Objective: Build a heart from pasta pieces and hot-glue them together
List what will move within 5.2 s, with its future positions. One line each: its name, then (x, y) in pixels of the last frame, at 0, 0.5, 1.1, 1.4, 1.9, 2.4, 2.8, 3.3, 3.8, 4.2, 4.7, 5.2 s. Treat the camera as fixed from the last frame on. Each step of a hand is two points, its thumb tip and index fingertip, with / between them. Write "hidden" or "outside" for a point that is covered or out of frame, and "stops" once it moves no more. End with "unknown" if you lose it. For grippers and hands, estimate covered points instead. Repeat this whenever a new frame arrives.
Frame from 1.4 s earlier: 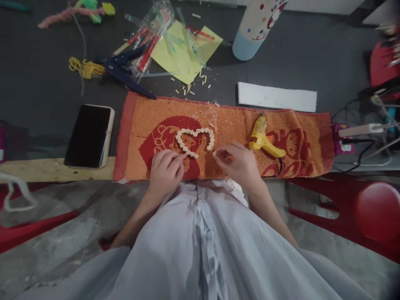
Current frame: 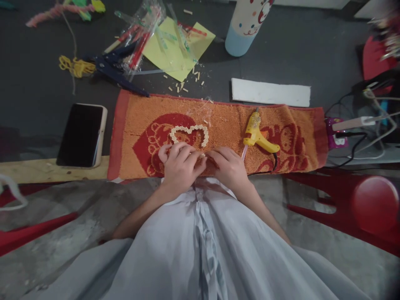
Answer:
left hand: (203, 156)/(201, 158) (201, 155)/(199, 155) (192, 156)/(196, 154) (185, 144)/(190, 143) (189, 146)/(197, 150) (190, 146)/(197, 149) (190, 146)/(196, 150) (179, 141)/(189, 145) (164, 147)/(177, 150) (167, 154)/(178, 156) stops
right hand: (209, 158)/(203, 158) (210, 156)/(204, 154) (206, 154)/(204, 153) (204, 154)/(203, 153) stops

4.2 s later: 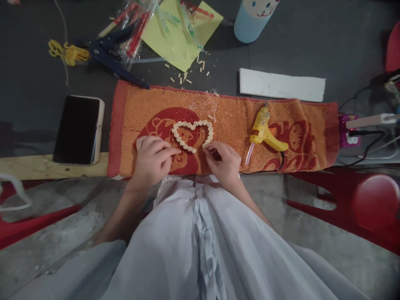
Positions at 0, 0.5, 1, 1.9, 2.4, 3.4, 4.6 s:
left hand: (168, 151)/(180, 153) (170, 153)/(183, 155) (170, 153)/(182, 155) (173, 134)/(182, 122) (174, 136)/(188, 127) (169, 134)/(181, 123) (160, 140)/(172, 132)
right hand: (208, 149)/(205, 150) (207, 149)/(203, 150) (206, 150)/(206, 149) (213, 135)/(199, 128) (213, 135)/(197, 127) (216, 128)/(203, 122) (223, 131)/(213, 132)

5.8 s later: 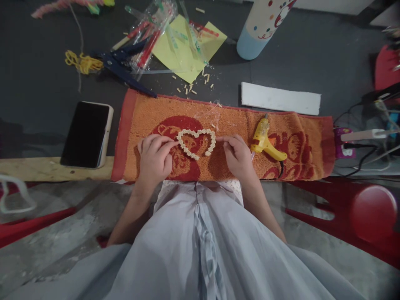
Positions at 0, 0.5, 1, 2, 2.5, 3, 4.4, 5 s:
left hand: (167, 152)/(178, 144) (168, 154)/(179, 145) (170, 155)/(184, 148) (174, 160)/(187, 151) (174, 159)/(186, 153) (176, 161)/(189, 155) stops
right hand: (226, 143)/(216, 142) (225, 144)/(215, 144) (225, 148)/(214, 145) (222, 153)/(212, 151) (220, 154)/(210, 153) (211, 158)/(210, 153) (207, 156)/(214, 159) (207, 156)/(213, 157)

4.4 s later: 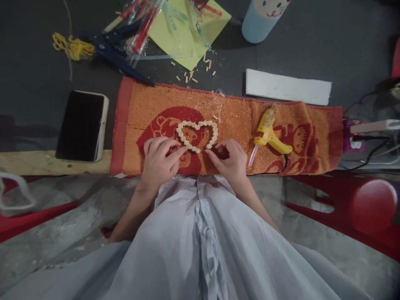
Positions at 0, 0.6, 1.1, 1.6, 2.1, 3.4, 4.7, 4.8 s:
left hand: (176, 154)/(191, 147) (175, 154)/(191, 148) (175, 154)/(190, 148) (175, 155)/(190, 148) (200, 155)/(207, 147) (201, 154)/(208, 146) (176, 151)/(189, 151) (177, 152)/(191, 151)
right hand: (208, 149)/(215, 152) (208, 149)/(214, 150) (209, 148)/(206, 144) (207, 149)/(208, 143) (210, 150)/(210, 151) stops

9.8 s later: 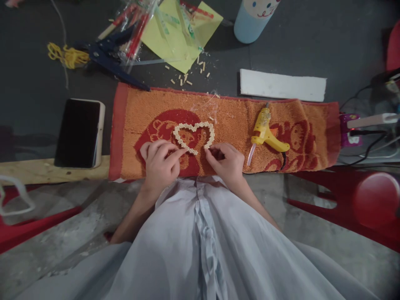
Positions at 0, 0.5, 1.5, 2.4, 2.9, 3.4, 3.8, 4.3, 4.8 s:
left hand: (174, 155)/(189, 150) (174, 155)/(189, 151) (189, 153)/(199, 149) (197, 153)/(205, 148) (197, 153)/(204, 149) (178, 150)/(185, 148) (174, 149)/(181, 147) (172, 149)/(179, 147) (177, 153)/(186, 152)

